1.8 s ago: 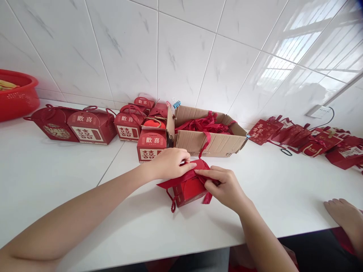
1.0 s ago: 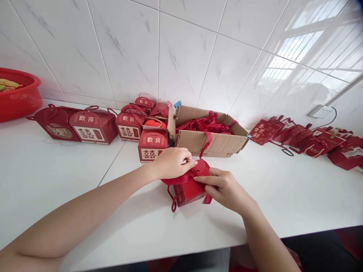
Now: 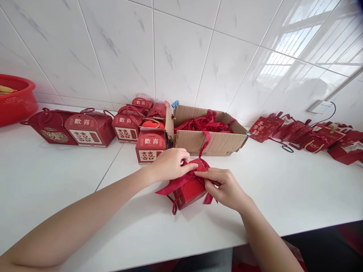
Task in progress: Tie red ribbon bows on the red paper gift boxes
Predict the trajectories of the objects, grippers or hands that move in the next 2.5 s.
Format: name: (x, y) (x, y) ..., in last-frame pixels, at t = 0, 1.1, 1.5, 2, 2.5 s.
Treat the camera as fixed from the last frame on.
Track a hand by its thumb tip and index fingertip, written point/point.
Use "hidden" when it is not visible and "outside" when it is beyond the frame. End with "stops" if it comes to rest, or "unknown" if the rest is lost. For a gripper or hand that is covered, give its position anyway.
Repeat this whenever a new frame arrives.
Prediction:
left hand: (199, 165)/(182, 167) (193, 146)/(183, 168) stops
right hand: (208, 181)/(193, 175) (215, 159)/(205, 162) (212, 159)/(205, 164) (213, 165)/(208, 165) (207, 165)/(205, 169)

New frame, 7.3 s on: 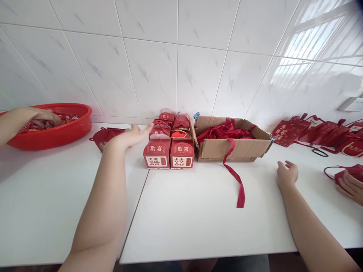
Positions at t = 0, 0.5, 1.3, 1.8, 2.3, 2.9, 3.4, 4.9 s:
red gift box with gold emblem and cord handles: (105, 138) (117, 139) (165, 135) (210, 178) (203, 177) (203, 177) (204, 177) (213, 184)
red satin ribbon: (232, 171) (232, 171) (232, 171) (232, 171) (232, 171) (232, 171) (232, 171) (248, 164)
left hand: (155, 125)/(138, 129) (132, 136)/(97, 138) (163, 128)/(167, 118) (203, 190)/(214, 149) (196, 176)/(196, 166) (195, 176)/(182, 170) (208, 175)/(191, 170) (208, 184)/(200, 176)
right hand: (278, 162)/(285, 162) (279, 162)/(282, 163) (278, 162)/(282, 162) (277, 160)/(281, 161) (277, 161)/(281, 161) (277, 161)/(280, 161) (277, 161)/(280, 161) (234, 140)/(240, 144)

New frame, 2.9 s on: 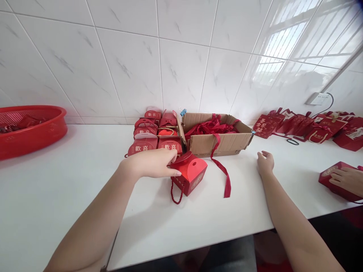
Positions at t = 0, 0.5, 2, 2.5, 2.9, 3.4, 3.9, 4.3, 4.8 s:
red gift box with gold emblem and cord handles: (189, 174) (191, 173) (200, 179) (203, 177) (203, 177) (203, 177) (200, 182) stops
red satin ribbon: (221, 166) (221, 166) (229, 157) (221, 149) (224, 148) (221, 166) (228, 179) (228, 182) (229, 184)
left hand: (181, 173)/(169, 169) (195, 172)/(178, 168) (195, 180)/(187, 173) (196, 151)/(197, 158) (191, 146)/(177, 162) (206, 161)/(198, 172) (188, 172)/(191, 176) (186, 174)/(190, 177) (190, 172)/(199, 176)
right hand: (258, 152)/(261, 152) (258, 152)/(261, 152) (219, 136)/(224, 139) (219, 159)/(223, 162) (226, 157)/(226, 160) (217, 170)/(207, 167) (218, 176)/(236, 177) (211, 175)/(226, 171) (211, 175)/(225, 171)

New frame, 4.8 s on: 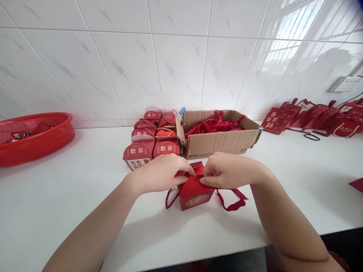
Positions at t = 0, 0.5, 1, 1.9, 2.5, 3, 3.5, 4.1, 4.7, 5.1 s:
red satin ribbon: (221, 196) (221, 196) (219, 187) (212, 193) (213, 195) (205, 186) (206, 171) (211, 179) (210, 179) (206, 174)
left hand: (184, 177)/(194, 181) (188, 177)/(195, 183) (192, 165)/(191, 170) (191, 181)/(192, 175) (192, 182)/(189, 177) (190, 182)/(185, 180) (188, 169)/(184, 168) (185, 161)/(186, 159) (188, 160)/(184, 166) (181, 158)/(180, 161)
right hand: (207, 181)/(223, 176) (206, 181)/(222, 176) (197, 170)/(204, 173) (201, 169)/(205, 176) (204, 173)/(203, 177) (201, 146)/(204, 152) (204, 138)/(206, 137) (187, 156)/(189, 151) (185, 157)/(186, 154) (187, 155)/(187, 155)

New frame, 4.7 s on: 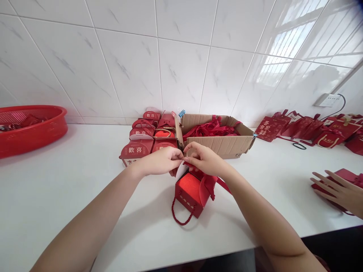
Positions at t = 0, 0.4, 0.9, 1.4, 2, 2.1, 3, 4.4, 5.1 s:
red gift box with gold emblem and cord handles: (193, 191) (193, 190) (192, 191) (185, 191) (183, 191) stops
red satin ribbon: (208, 181) (205, 176) (189, 168) (173, 170) (171, 173) (170, 173) (176, 175) (176, 176) (180, 177)
left hand: (188, 162)/(183, 168) (181, 159)/(180, 162) (147, 126)/(149, 128) (109, 116)/(117, 121) (84, 103)/(94, 101) (85, 100)/(96, 100) (155, 100)/(151, 89) (163, 81)/(162, 87) (181, 78)/(177, 83)
right hand: (184, 158)/(185, 156) (187, 156)/(187, 156) (213, 180)/(202, 157) (205, 192)/(195, 176) (213, 170)/(216, 174) (214, 166)/(219, 169) (213, 128)/(211, 137) (218, 106)/(215, 110) (221, 106)/(218, 105)

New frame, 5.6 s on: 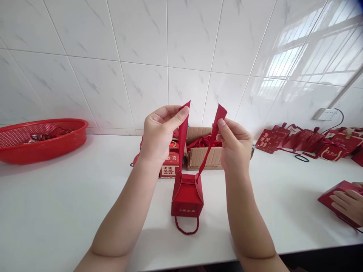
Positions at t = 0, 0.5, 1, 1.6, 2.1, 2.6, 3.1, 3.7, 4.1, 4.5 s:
red satin ribbon: (187, 178) (188, 177) (201, 142) (191, 139) (184, 147) (190, 146) (191, 143) (191, 165) (191, 182) (191, 183)
left hand: (189, 109)/(186, 110) (190, 108)/(187, 110) (216, 131)/(212, 126) (198, 143)/(194, 146) (188, 138)/(188, 150) (191, 146)/(192, 142) (189, 140)/(191, 139) (151, 152)/(148, 154) (134, 177)/(127, 178) (133, 178)/(128, 179)
right hand: (219, 122)/(217, 118) (221, 121)/(220, 119) (211, 132)/(207, 141) (197, 134)/(192, 141) (198, 147)/(193, 152) (198, 144)/(194, 150) (200, 136)/(197, 137) (239, 163)/(242, 168) (257, 194)/(262, 204) (261, 195)/(265, 205)

